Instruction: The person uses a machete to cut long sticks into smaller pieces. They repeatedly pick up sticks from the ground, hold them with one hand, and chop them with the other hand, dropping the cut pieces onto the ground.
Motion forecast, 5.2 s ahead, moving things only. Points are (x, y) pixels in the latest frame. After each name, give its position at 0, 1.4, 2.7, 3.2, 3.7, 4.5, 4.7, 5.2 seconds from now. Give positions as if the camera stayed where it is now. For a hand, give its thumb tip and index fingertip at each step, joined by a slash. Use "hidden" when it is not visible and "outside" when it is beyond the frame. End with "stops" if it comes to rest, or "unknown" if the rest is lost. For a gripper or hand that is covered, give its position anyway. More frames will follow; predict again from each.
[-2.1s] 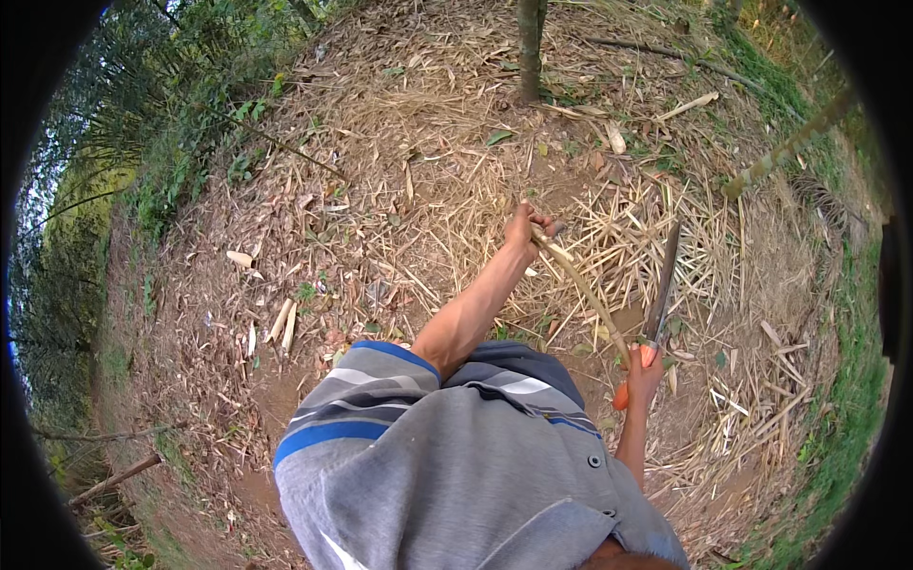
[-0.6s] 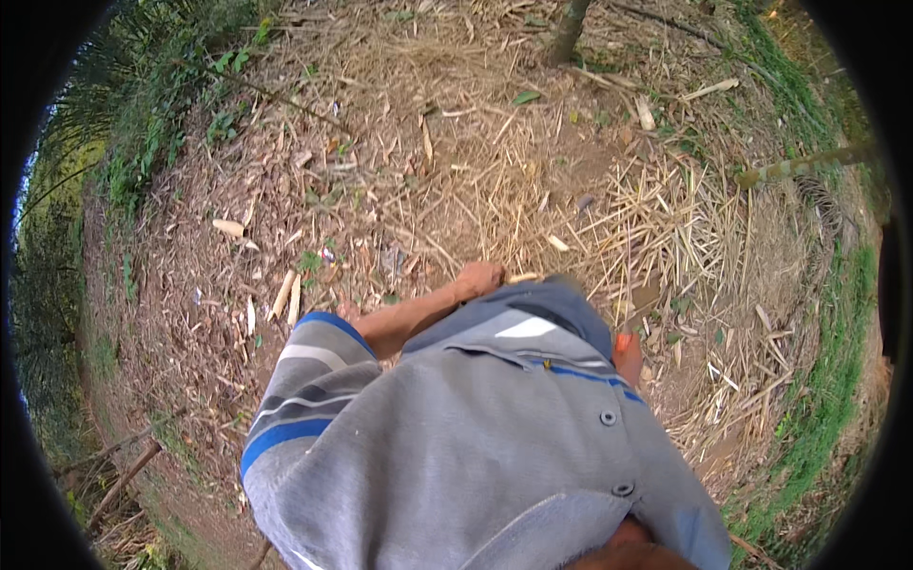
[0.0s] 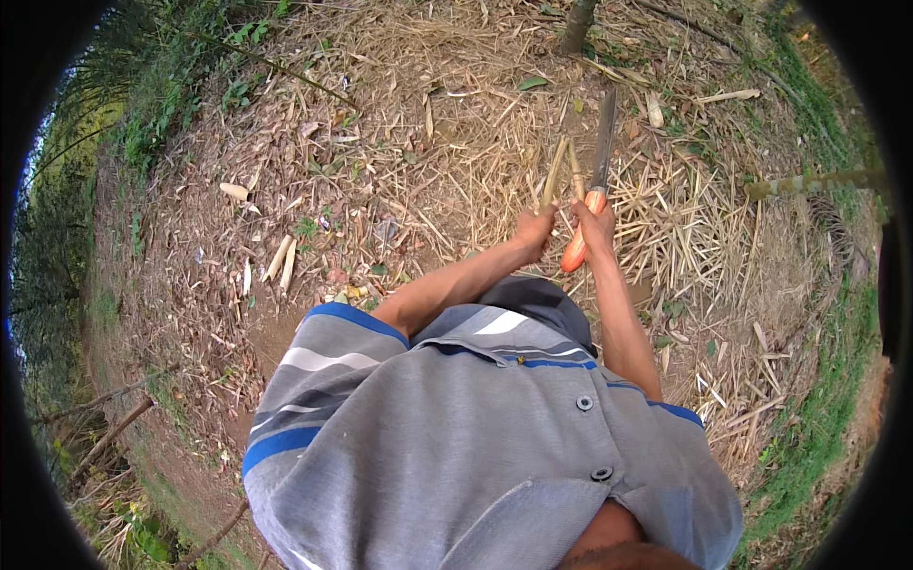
machete with orange handle: (599, 174) (663, 193) (471, 72) (442, 2) (467, 34) (448, 8) outside outside
short pale bamboo stick: (556, 165) (603, 178) hidden hidden hidden hidden hidden hidden
forked yellow bamboo branch: hidden hidden hidden hidden (317, 28) (288, 24) (267, 23) (267, 8)
left hand: (556, 201)/(551, 220) (588, 217)/(581, 203) (349, 93)/(354, 99) (325, 44)/(327, 52) (330, 28)/(319, 38) (297, 31)/(297, 35) (281, 29)/(283, 32) (287, 15)/(295, 22)
right hand: (573, 203)/(583, 203) (640, 211)/(647, 212) (475, 75)/(486, 82) (444, 3)/(452, 4) (461, 37)/(470, 38) (444, 9)/(449, 10) outside outside

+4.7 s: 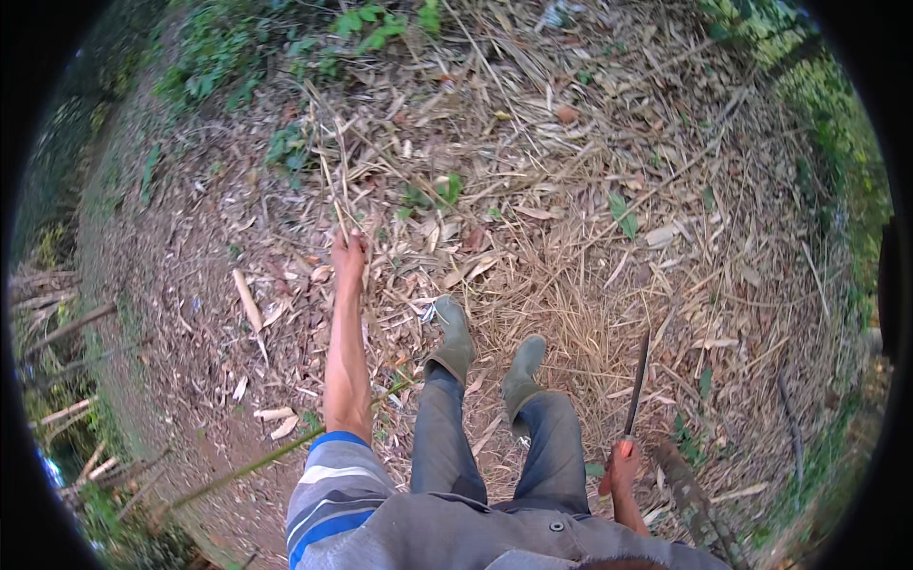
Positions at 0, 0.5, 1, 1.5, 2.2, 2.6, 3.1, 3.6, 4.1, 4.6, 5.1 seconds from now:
machete with orange handle: (635, 402) (566, 286) (293, 559) outside outside outside outside outside outside (246, 559) outside
forked yellow bamboo branch: (337, 178) (296, 419) outside outside outside outside outside outside outside outside outside
long dark curved branch: hidden (346, 294) (181, 513) outside outside outside outside outside outside hidden hidden
left hand: (355, 231)/(360, 234) (345, 490)/(357, 496) outside outside outside outside outside outside outside outside outside
right hand: (616, 441)/(620, 445) (553, 381)/(565, 368) outside/(341, 566) outside outside outside outside outside outside (267, 565)/(248, 550) outside

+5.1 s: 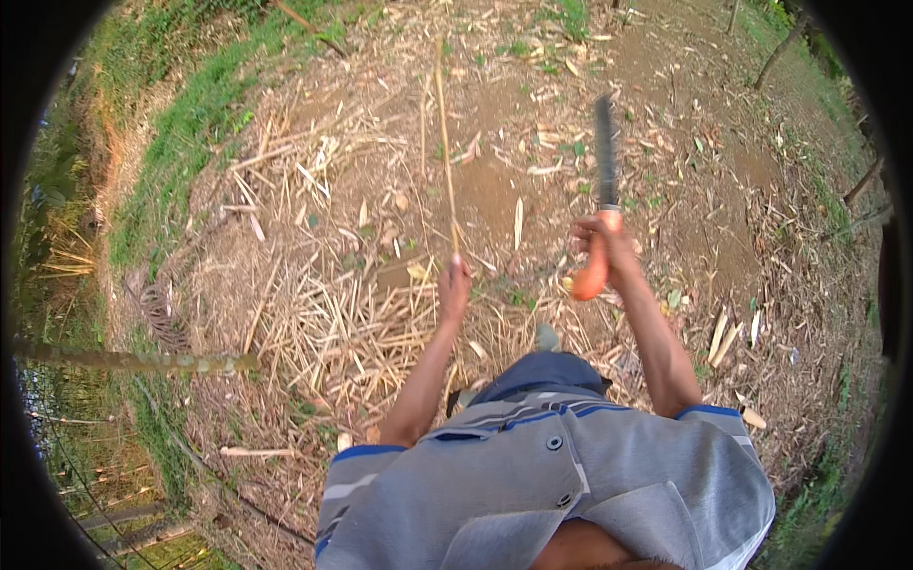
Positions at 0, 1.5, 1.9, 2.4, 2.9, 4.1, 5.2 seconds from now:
machete with orange handle: (606, 192) (427, 189) (450, 211) (442, 265) (472, 190) (454, 202) (445, 304)
forked yellow bamboo branch: (447, 157) (393, 229) (396, 247) (328, 239) (309, 247) (262, 287) (214, 312)
left hand: (453, 257)/(465, 279) (284, 211)/(306, 200) (277, 228)/(310, 224) (273, 231)/(311, 242) (206, 276)/(241, 269) (268, 292)/(302, 275) (216, 317)/(246, 301)
right hand: (592, 218)/(589, 218) (454, 254)/(467, 229) (478, 273)/(487, 253) (491, 314)/(491, 296) (492, 251)/(496, 235) (472, 268)/(476, 248) (473, 303)/(473, 289)

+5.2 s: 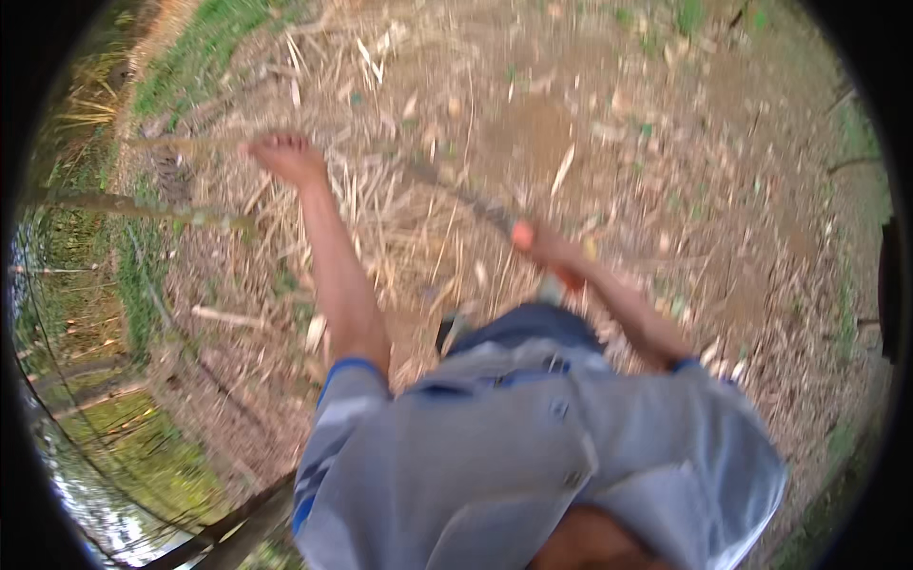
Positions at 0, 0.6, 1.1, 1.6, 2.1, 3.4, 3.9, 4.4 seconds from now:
machete with orange handle: (488, 214) (625, 96) (519, 260) (615, 351) (609, 373) (649, 199) (668, 179) (631, 351)
forked yellow bamboo branch: (235, 142) (230, 149) (186, 157) hidden hidden hidden hidden hidden
long dark curved branch: hidden hidden hidden hidden (592, 253) (654, 122) (680, 167) (619, 17)
left hand: (236, 148)/(277, 139) (226, 165)/(268, 147) (209, 162)/(249, 148) (356, 229)/(342, 234) (519, 266)/(518, 270) (602, 16)/(607, 63) (613, 16)/(613, 71) outside
right hand: (518, 224)/(521, 211) (593, 91)/(598, 82) (538, 289)/(539, 278) (605, 374)/(609, 379) (606, 396)/(612, 401) (646, 259)/(658, 250) (642, 262)/(654, 254) (613, 363)/(612, 368)

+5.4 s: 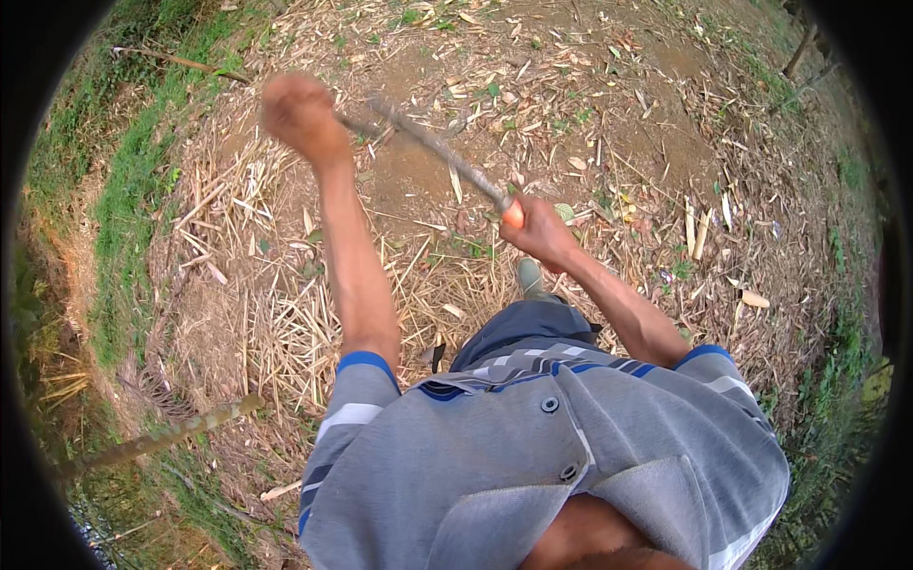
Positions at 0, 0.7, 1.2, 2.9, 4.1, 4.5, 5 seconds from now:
machete with orange handle: (464, 168) (512, 193) (459, 157) (564, 188) (328, 161) (302, 118) (351, 207)
long dark curved branch: (357, 125) (281, 164) (266, 216) (201, 237) (206, 221) (173, 179) (150, 322)
left hand: (291, 103)/(314, 114) (156, 182)/(196, 168) (166, 252)/(197, 226) unknown
right hand: (507, 225)/(511, 213) (529, 234)/(533, 228) (497, 194)/(494, 183) (564, 195)/(565, 192) (397, 192)/(393, 183) (350, 153)/(350, 139) (399, 213)/(392, 207)

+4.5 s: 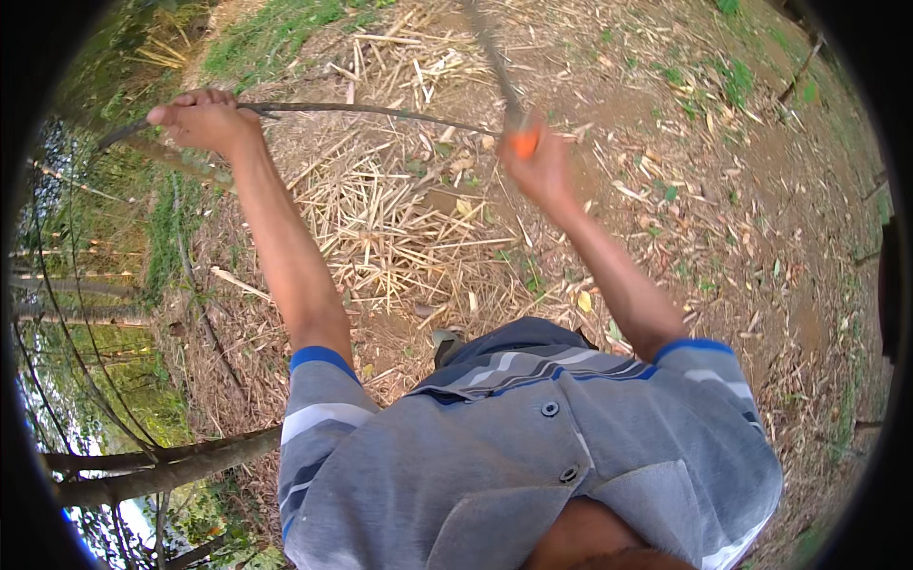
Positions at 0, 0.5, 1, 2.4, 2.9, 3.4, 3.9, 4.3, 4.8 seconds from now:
machete with orange handle: (504, 88) (477, 175) (458, 232) (606, 197) (541, 169) (585, 174) (536, 213) (550, 256) (618, 192)
long dark curved branch: (321, 107) (270, 169) (280, 201) (582, 225) (494, 223) (383, 175) (401, 179) (711, 258) (541, 261)
left hand: (140, 121)/(186, 104) (154, 116)/(197, 122) (110, 160)/(147, 160) (437, 205)/(440, 200) (441, 197)/(466, 202) (270, 160)/(306, 156) (303, 78)/(339, 107) (691, 223)/(671, 231) (561, 231)/(569, 224)
right hand: (508, 151)/(520, 140) (502, 217)/(503, 207) (475, 274)/(485, 273) (606, 236)/(608, 240) (538, 225)/(551, 217) (587, 239)/(600, 226) (551, 263)/(560, 260) (550, 276)/(556, 282) (603, 244)/(607, 238)

